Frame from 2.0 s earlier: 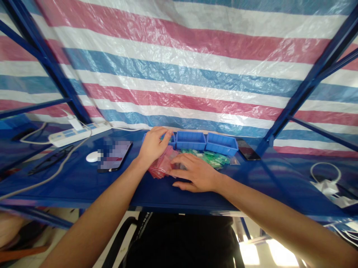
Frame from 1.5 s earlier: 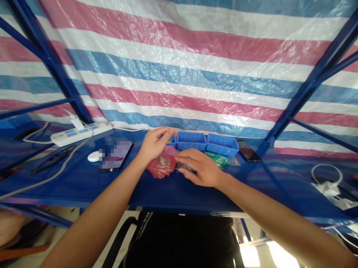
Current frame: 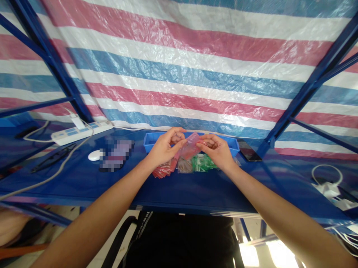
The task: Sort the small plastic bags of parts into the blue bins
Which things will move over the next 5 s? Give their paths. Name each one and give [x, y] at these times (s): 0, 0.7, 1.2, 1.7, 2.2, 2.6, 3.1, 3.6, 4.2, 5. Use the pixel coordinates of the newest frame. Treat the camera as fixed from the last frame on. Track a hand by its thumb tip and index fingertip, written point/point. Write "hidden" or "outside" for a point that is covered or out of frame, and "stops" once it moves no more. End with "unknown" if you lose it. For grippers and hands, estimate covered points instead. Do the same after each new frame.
red plastic parts bag: [190, 147] [193, 140] [198, 141] [191, 143] [193, 141] [188, 138] [196, 137] [221, 129] [222, 138] [223, 142]
left hand: [187, 141]/[186, 132] [189, 140]/[187, 128] [184, 137]/[182, 128] [190, 146]/[188, 128] [190, 146]/[188, 127] [189, 144]/[185, 131] [186, 141]/[180, 125] [180, 144]/[183, 139] [177, 145]/[183, 143] [164, 135]/[167, 132]
right hand: [198, 146]/[200, 138] [197, 151]/[191, 140] [195, 155]/[193, 135] [193, 160]/[187, 142] [197, 154]/[192, 137] [199, 149]/[194, 139] [203, 138]/[203, 137] [223, 129]/[222, 125] [226, 137]/[227, 132] [221, 137]/[224, 142]

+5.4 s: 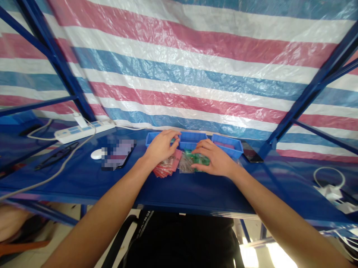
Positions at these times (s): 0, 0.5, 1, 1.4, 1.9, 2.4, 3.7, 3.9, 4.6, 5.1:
small clear parts bag: [186, 159] [187, 158] [195, 148] [195, 147] [194, 148] [193, 147] [194, 143] [193, 143] hidden hidden
clear bag of metal parts: hidden hidden [185, 168] [194, 181] stops
left hand: [179, 139]/[183, 134] [185, 142]/[190, 135] [189, 142]/[192, 140] [192, 146]/[194, 137] [192, 151]/[196, 137] [192, 150]/[194, 137] [197, 148]/[194, 144] [193, 145]/[193, 145] [190, 145]/[192, 144] [195, 163]/[196, 155]
right hand: [194, 167]/[192, 154] [191, 162]/[189, 162] [199, 144]/[200, 147] [199, 144]/[198, 145] [195, 151]/[197, 145] [195, 150]/[195, 146] [200, 145]/[198, 144] [201, 145]/[197, 142] [204, 142]/[202, 135] [202, 147]/[201, 141]

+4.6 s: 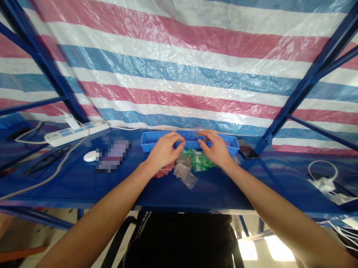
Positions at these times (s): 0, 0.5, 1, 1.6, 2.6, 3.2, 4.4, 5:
green plastic parts bag: hidden [187, 156] [187, 151] [191, 144] [190, 142] [192, 143] [188, 140] [153, 133]
left hand: [185, 144]/[187, 143] [191, 163]/[191, 154] [188, 151]/[191, 149] [191, 147]/[189, 137] [190, 144]/[190, 138] [189, 146]/[192, 143] [186, 140]/[184, 132] [153, 130]/[153, 130]
right hand: [199, 141]/[197, 134] [198, 145]/[197, 140] [198, 143]/[196, 140] [193, 149]/[194, 142] [195, 144]/[196, 144] [200, 138]/[195, 144] [197, 143]/[198, 143] [196, 142]/[196, 144]

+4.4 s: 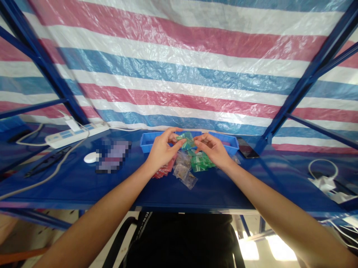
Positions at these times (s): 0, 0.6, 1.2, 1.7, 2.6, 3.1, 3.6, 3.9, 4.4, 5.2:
green plastic parts bag: [186, 141] [152, 133] [153, 141] stops
small clear parts bag: hidden [183, 158] [183, 158] [181, 159] [189, 150] [189, 145] [190, 147] [189, 145] [192, 138] [189, 140]
left hand: [186, 141]/[183, 132] [152, 131]/[153, 131] [156, 138]/[151, 141] [168, 135]/[169, 136] [189, 151]/[189, 135] [188, 148]/[190, 144] [190, 155]/[192, 145] [187, 147]/[188, 142] [184, 143]/[185, 132] [185, 158]/[188, 155]
right hand: [196, 143]/[198, 144] [195, 143]/[196, 144] [194, 145]/[194, 146] [187, 164]/[184, 160] [192, 149]/[193, 142] [194, 144]/[192, 144] [194, 144]/[192, 144] [194, 146]/[190, 144] [196, 142]/[199, 141] [193, 159]/[195, 153]

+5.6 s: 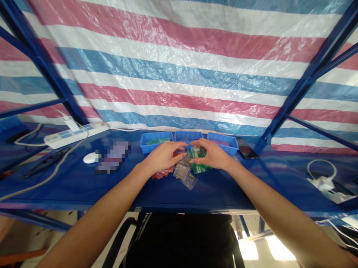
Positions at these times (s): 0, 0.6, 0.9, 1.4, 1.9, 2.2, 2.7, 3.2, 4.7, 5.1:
green plastic parts bag: [191, 152] [190, 147] [189, 146] [189, 144] [190, 146] [188, 148] [189, 148] [191, 147] [187, 143] [189, 138]
left hand: [186, 155]/[190, 146] [186, 152]/[189, 134] [187, 152]/[190, 134] [188, 149]/[189, 135] [189, 153]/[191, 133] [187, 155]/[190, 133] [188, 155]/[191, 135] [187, 146]/[187, 132] [185, 145]/[186, 138] [182, 141]/[179, 127]
right hand: [191, 163]/[189, 145] [189, 154]/[188, 139] [190, 152]/[190, 140] [190, 152]/[190, 142] [191, 153]/[191, 144] [189, 155]/[189, 146] [190, 154]/[190, 145] [193, 149]/[194, 144] [193, 148]/[194, 144] [197, 144]/[194, 138]

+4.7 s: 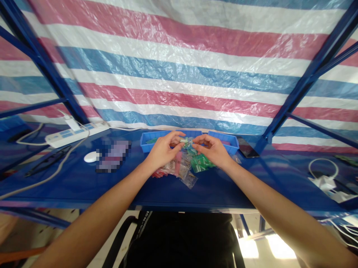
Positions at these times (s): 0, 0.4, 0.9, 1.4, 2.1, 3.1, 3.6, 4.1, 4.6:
green plastic parts bag: [186, 142] [189, 137] [204, 118] [183, 134] [163, 139] hidden hidden hidden hidden
red plastic parts bag: [171, 165] [171, 165] [171, 165] [171, 165] [170, 162] [186, 145] [189, 140] [185, 147] [191, 143]
left hand: [185, 144]/[185, 137] [181, 140]/[178, 126] [181, 144]/[184, 143] [177, 138]/[180, 137] [169, 134]/[167, 137] [185, 143]/[184, 135] stops
right hand: [193, 147]/[193, 143] [196, 143]/[193, 137] [199, 141]/[204, 121] [192, 151]/[187, 140] [182, 186]/[175, 179] [196, 143]/[196, 136] [197, 141]/[199, 133] [190, 148]/[190, 145] [195, 142]/[196, 141]

